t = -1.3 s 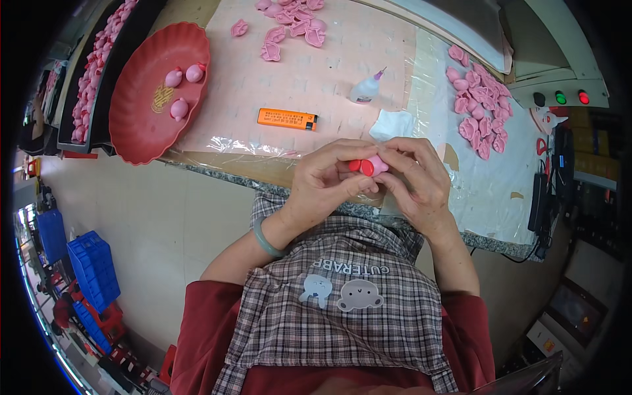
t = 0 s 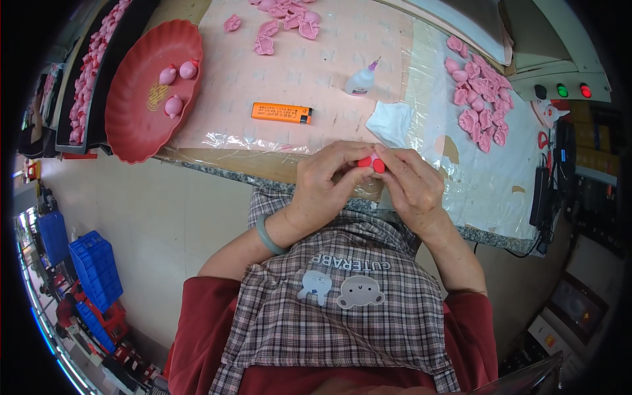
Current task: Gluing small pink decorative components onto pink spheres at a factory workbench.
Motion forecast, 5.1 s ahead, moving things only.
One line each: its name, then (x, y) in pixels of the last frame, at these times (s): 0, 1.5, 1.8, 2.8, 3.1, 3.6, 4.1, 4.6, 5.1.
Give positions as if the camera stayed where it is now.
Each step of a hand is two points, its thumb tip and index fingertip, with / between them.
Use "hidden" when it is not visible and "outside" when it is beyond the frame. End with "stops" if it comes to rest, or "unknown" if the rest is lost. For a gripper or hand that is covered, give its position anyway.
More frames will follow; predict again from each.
pink round figurine with red feet: (373, 163) (379, 162) (377, 161) (357, 150) (348, 149) (338, 152) (344, 156) (348, 160) (351, 162)
small red pointed tool: hidden hidden hidden hidden hidden hidden (393, 160) (368, 158) (372, 148)
left hand: (362, 169)/(369, 150) (364, 164)/(367, 158) (364, 165)/(366, 157) (363, 166)/(363, 127) (353, 158)/(359, 128) (340, 161)/(341, 127) (350, 171)/(351, 140) (355, 173)/(353, 143) (353, 171)/(356, 143)

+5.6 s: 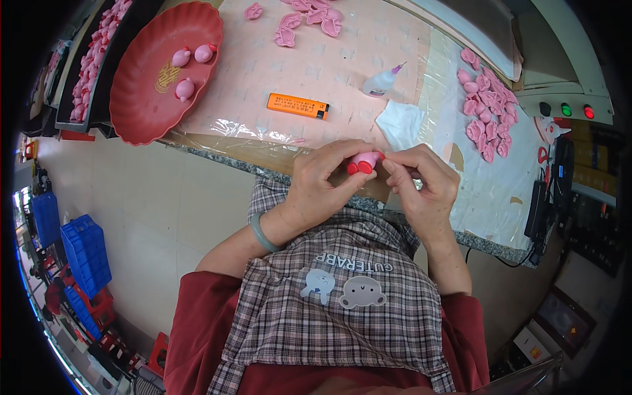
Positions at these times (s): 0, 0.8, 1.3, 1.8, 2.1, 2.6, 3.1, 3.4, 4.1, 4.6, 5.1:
small red pointed tool: (381, 156) hidden hidden hidden hidden (374, 145) (378, 143) stops
right hand: (389, 159)/(387, 155) (395, 157)/(390, 152) (384, 156)/(380, 151) (384, 155)/(383, 150) (383, 154)/(382, 151) (384, 148)/(384, 146) (386, 146)/(386, 143) (391, 144)/(387, 135) (384, 158)/(383, 149) (383, 162)/(382, 153) (384, 166)/(383, 154)

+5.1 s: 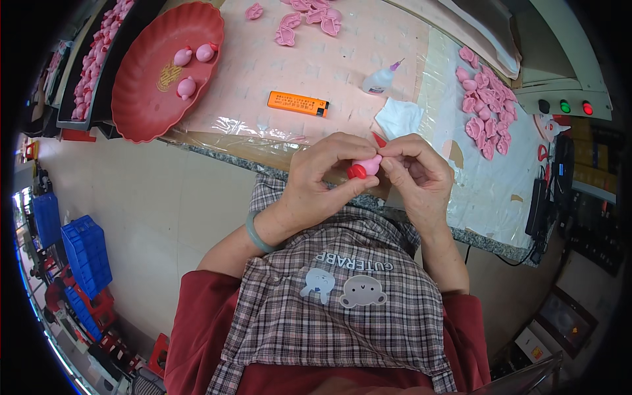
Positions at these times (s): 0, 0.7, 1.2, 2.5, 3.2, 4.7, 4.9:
pink round figurine with red feet: (366, 167) (360, 155) (361, 168) (374, 176) (373, 169) stops
thin dark metal blade: hidden hidden (575, 116) (456, 133) (400, 164) (387, 170) (385, 172)
left hand: (368, 178)/(371, 151) (371, 167)/(380, 138) (357, 158)/(382, 149) (360, 164)/(385, 153) (371, 184)/(384, 151) (372, 185)/(382, 160) (371, 183)/(382, 161)
right hand: (384, 162)/(383, 150) (401, 148)/(401, 141) (588, 104)/(588, 97) (459, 150)/(454, 135) (405, 172)/(400, 159) (390, 174)/(389, 160) (388, 176)/(387, 162)

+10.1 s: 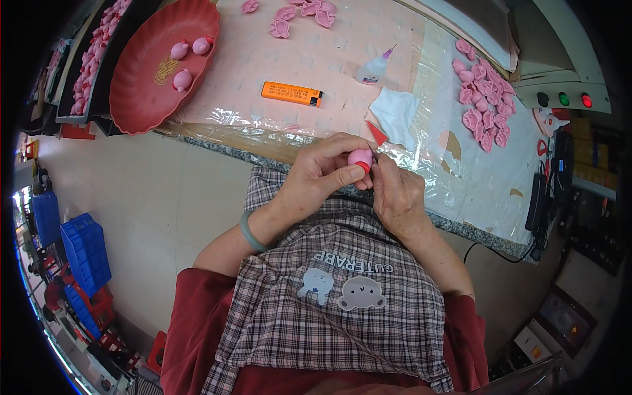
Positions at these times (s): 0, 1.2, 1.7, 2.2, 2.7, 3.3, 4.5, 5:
left hand: (362, 171)/(374, 148) (360, 172)/(373, 149) (359, 171)/(371, 147) (358, 168)/(372, 147) (353, 165)/(371, 147) (349, 167)/(369, 149) stops

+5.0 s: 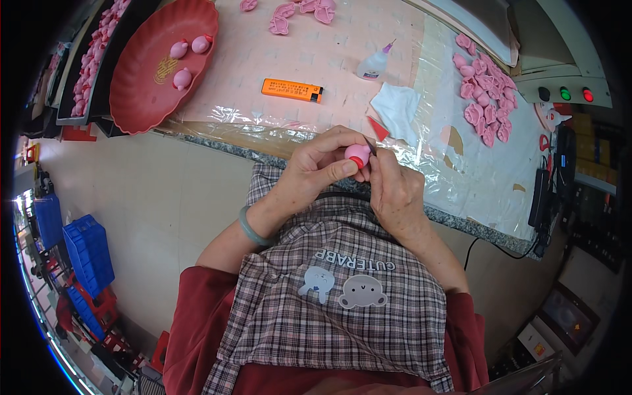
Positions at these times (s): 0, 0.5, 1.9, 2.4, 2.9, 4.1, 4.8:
small red pointed tool: (379, 129) (379, 129) (379, 129) (376, 128) hidden (394, 143) (402, 135)
thin dark metal blade: (372, 149) (373, 148) (435, 124) (429, 121) (423, 118) stops
small white cloth: (396, 110) (396, 110) (396, 110) (396, 110) (388, 103) (379, 126) (379, 126)
left hand: (355, 166)/(370, 143) (354, 164)/(371, 145) (350, 160)/(368, 125) (347, 163)/(366, 136) (345, 158)/(363, 131) (352, 154)/(367, 130) (359, 160)/(369, 138)
right hand: (372, 158)/(373, 154) (372, 159)/(370, 155) (443, 133)/(444, 121) (387, 140)/(388, 126) (382, 145)/(375, 129) (397, 146)/(392, 134) (401, 141)/(400, 136)

